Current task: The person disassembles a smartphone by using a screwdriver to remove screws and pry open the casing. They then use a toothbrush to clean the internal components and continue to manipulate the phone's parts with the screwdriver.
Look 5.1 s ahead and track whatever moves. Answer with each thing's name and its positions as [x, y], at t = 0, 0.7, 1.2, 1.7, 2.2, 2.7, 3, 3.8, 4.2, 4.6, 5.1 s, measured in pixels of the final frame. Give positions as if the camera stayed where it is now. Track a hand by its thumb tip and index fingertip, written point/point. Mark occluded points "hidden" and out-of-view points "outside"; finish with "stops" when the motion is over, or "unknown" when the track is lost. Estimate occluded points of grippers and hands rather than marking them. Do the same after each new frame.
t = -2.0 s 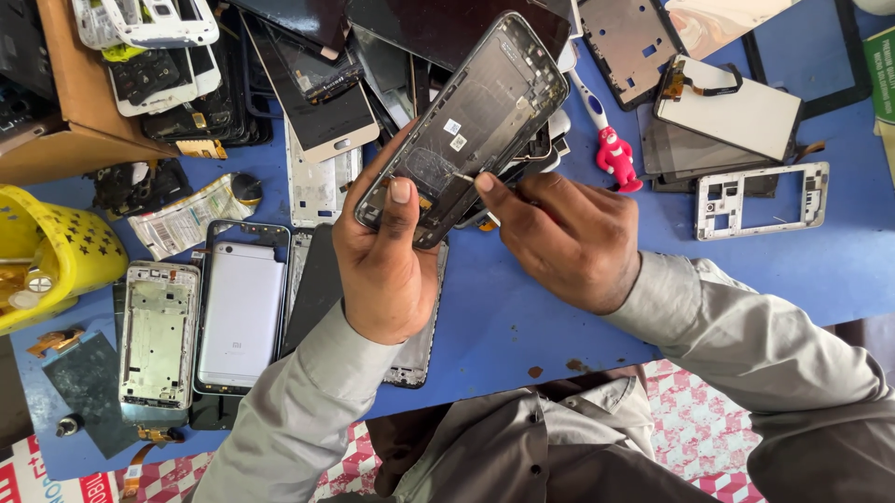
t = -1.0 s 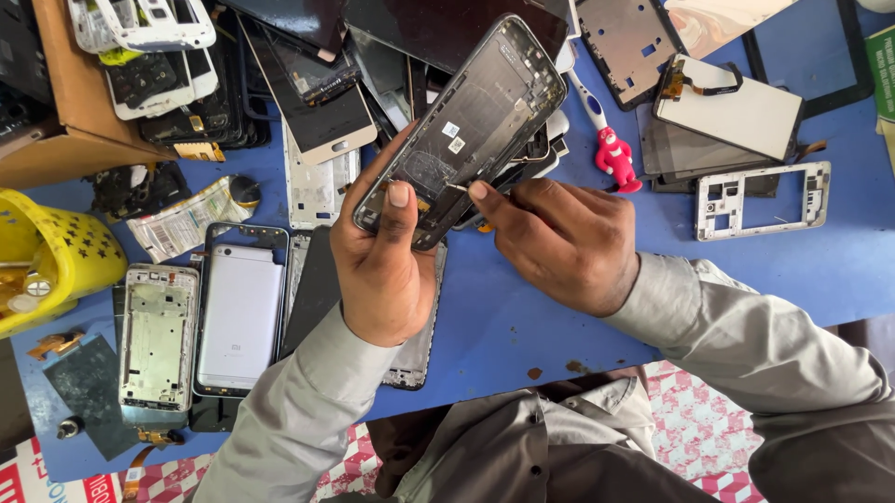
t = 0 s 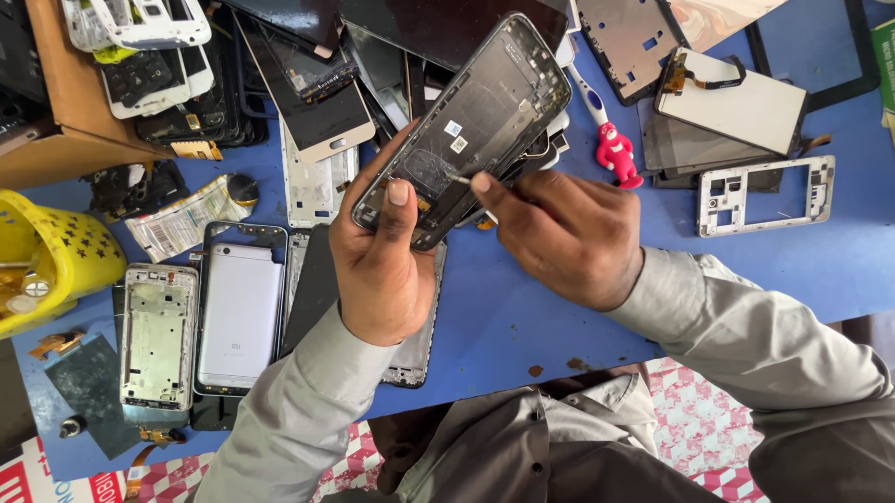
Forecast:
dark phone back casing: [461, 133] [461, 134] [461, 131] [464, 130] [463, 131] [462, 128] [473, 132] [436, 118] [442, 122] [443, 127] [449, 128]
small red and black screwdriver: [470, 182] [471, 181] [470, 186] [476, 180] [473, 183] [469, 187] [466, 205] [578, 127] hidden hidden hidden
left hand: [395, 189]/[418, 128] [395, 189]/[419, 131] [399, 191]/[418, 139] [397, 193]/[420, 139] [397, 191]/[418, 137] [398, 188]/[419, 134] [403, 194]/[426, 140] [358, 177]/[376, 123] [363, 173]/[376, 122] [366, 177]/[379, 126] [367, 174]/[386, 127]
right hand: [505, 209]/[479, 177] [504, 203]/[481, 175] [511, 210]/[482, 180] [510, 204]/[489, 172] [507, 201]/[484, 176] [505, 214]/[478, 181] [509, 216]/[477, 195] [587, 112]/[583, 104] [628, 65]/[621, 71] [618, 53]/[635, 73] [615, 52]/[617, 45]

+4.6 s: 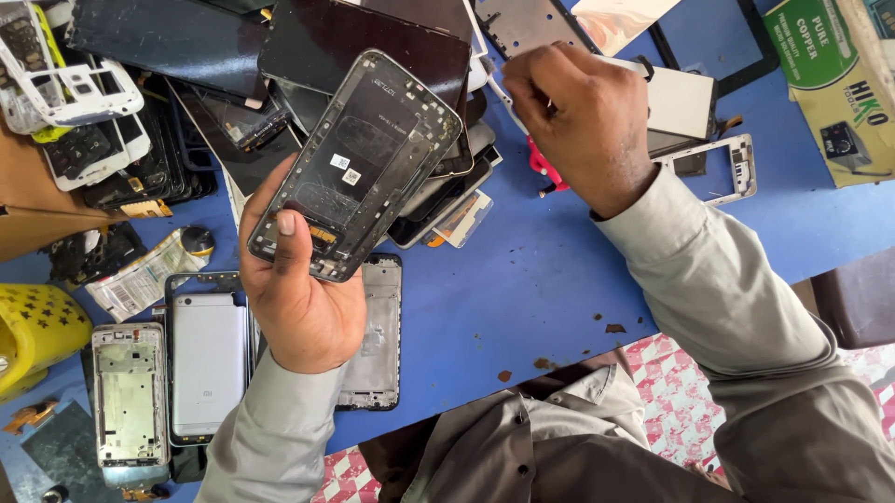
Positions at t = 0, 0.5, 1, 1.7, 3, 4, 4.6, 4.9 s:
dark phone back casing: [355, 165] [359, 165] [372, 175] [456, 251] [471, 264] [380, 213] [367, 196] [376, 195]
small red and black screwdriver: hidden hidden hidden [554, 67] hidden hidden [602, 22] [579, 44]
left hand: [283, 223]/[296, 172] [283, 219]/[300, 172] [296, 224]/[323, 178] [441, 289]/[449, 265] [475, 291]/[499, 267] [335, 251]/[328, 228] [277, 221]/[304, 212] [282, 222]/[312, 197]
right hand: [512, 74]/[530, 89] [510, 73]/[512, 66] [530, 100]/[495, 62] [561, 69]/[554, 22] [562, 69]/[568, 58] [590, 51]/[592, 45] [588, 36]/outside [561, 54]/[577, 13]

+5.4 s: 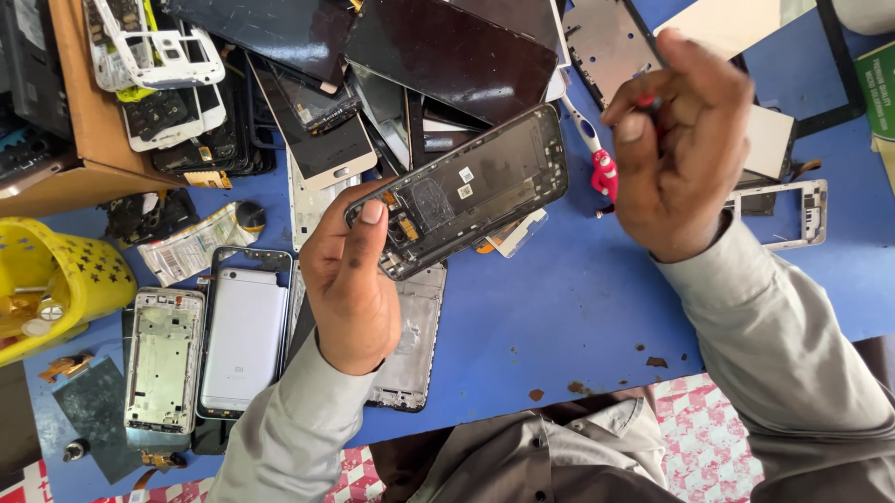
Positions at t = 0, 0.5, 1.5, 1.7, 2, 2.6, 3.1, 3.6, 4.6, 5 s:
dark phone back casing: [457, 191] [462, 156] [421, 208] [415, 200] [408, 202] [404, 202] [408, 215] stops
small red and black screwdriver: [646, 105] [543, 177] [504, 225] [486, 220] [460, 213] [498, 235] [478, 185] [520, 236] [476, 211] [516, 243]
left hand: [370, 209]/[399, 188] [425, 235]/[402, 155] [420, 220]/[440, 177] [403, 213]/[428, 155] [405, 208]/[422, 177] [399, 214]/[413, 188] [412, 224]/[409, 182] [409, 223]/[417, 179] [403, 220]/[406, 182] [404, 222]/[410, 186]
right hand: [636, 113]/[676, 61] [543, 183]/[555, 153] [499, 237]/[469, 221] [509, 214]/[473, 196] [506, 228]/[466, 211] [501, 241]/[456, 228] [526, 208]/[488, 185] [493, 248]/[463, 227] [505, 220]/[471, 205] [501, 245]/[461, 231]

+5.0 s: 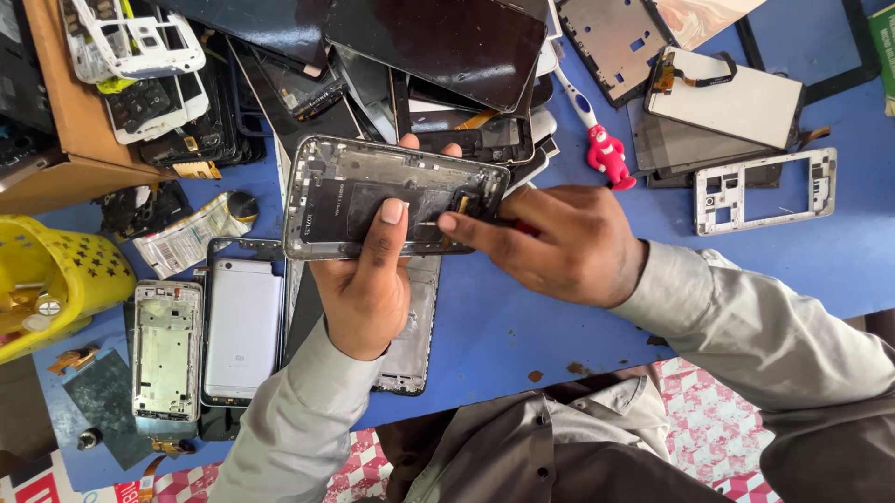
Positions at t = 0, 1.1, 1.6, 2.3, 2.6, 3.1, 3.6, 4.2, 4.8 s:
dark phone back casing: [393, 200] [388, 202] [375, 200] [394, 214] [398, 222] [383, 222] [344, 198] [361, 197] [380, 224]
small red and black screwdriver: [509, 225] [467, 172] [505, 211] [520, 198] [526, 199] [520, 209] [495, 224] [493, 206] [502, 220]
left hand: [392, 207]/[397, 169] [388, 209]/[388, 172] [373, 201]/[372, 153] [403, 215]/[403, 153] [406, 224]/[406, 161] [388, 221]/[389, 164] [344, 204]/[327, 164] [360, 204]/[337, 165] [385, 228]/[388, 183]
right hand: [494, 227]/[451, 214] [515, 186]/[474, 163] [505, 211]/[465, 203] [512, 207]/[477, 185] [506, 205]/[480, 183] [496, 212]/[473, 192] [503, 217]/[468, 209] [528, 203]/[493, 187] [506, 227]/[515, 196]

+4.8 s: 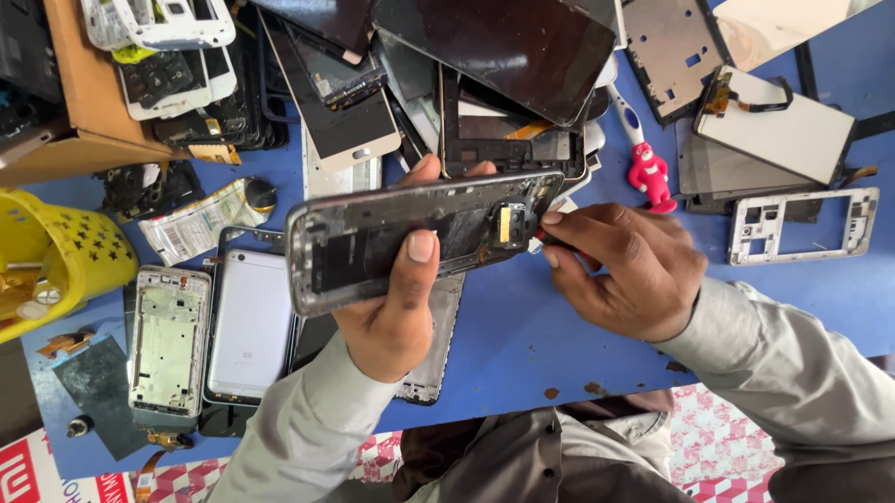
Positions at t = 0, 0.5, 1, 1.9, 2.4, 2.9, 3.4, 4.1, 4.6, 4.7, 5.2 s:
small red and black screwdriver: [543, 233] [536, 265] [565, 221] [537, 215] [525, 229] [532, 218] [531, 218] [551, 246] [535, 218] [556, 236] [530, 221]
left hand: [424, 242]/[431, 192] [430, 238]/[427, 172] [436, 238]/[432, 180] [426, 231]/[409, 194] [429, 231]/[420, 194] [426, 228]/[415, 187] [424, 232]/[408, 193] stops
right hand: [543, 240]/[562, 212] [536, 265]/[560, 246] [562, 214]/[542, 207] [568, 220]/[546, 206] [552, 237]/[543, 222] [556, 224]/[541, 211] [560, 221]/[541, 210] [546, 244]/[532, 228] [568, 221]/[542, 209] stops

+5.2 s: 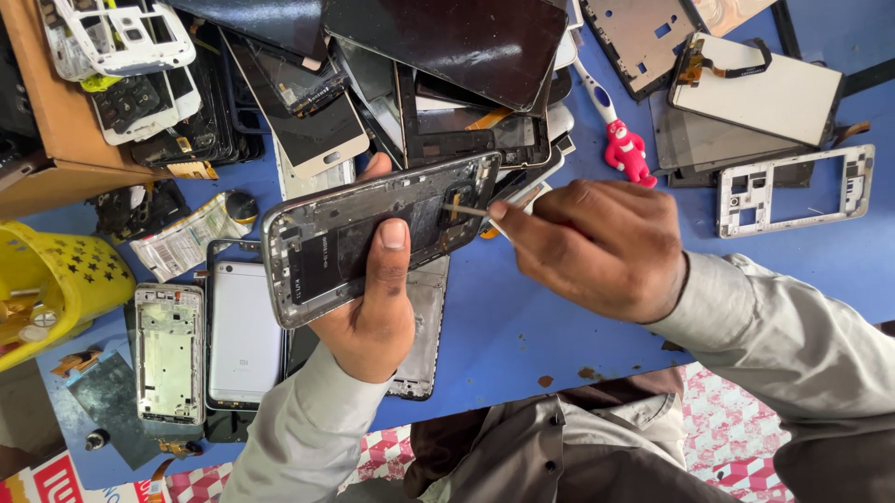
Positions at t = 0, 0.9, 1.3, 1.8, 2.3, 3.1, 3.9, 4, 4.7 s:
dark phone back casing: [379, 235] [371, 218] [380, 205] [413, 194] [461, 253] [446, 244] [449, 242] [449, 239] [456, 247]
small red and black screwdriver: [492, 214] [520, 223] [515, 206] [565, 147] [568, 155] [574, 164] [566, 177] [567, 179] [553, 184]
left hand: [393, 228]/[372, 196] [374, 217]/[352, 179] [370, 208]/[357, 167] [322, 261]/[379, 153] [314, 288]/[470, 181] [311, 309]/[460, 178] [312, 294]/[454, 184] [308, 290]/[452, 181] [345, 313]/[466, 198]
right hand: [529, 216]/[496, 204] [527, 217]/[496, 206] [539, 205]/[504, 184] [562, 169]/[565, 116] [561, 162]/[579, 128] [533, 205]/[571, 117] [532, 216]/[568, 126] [538, 217]/[565, 124] [523, 220]/[539, 155]

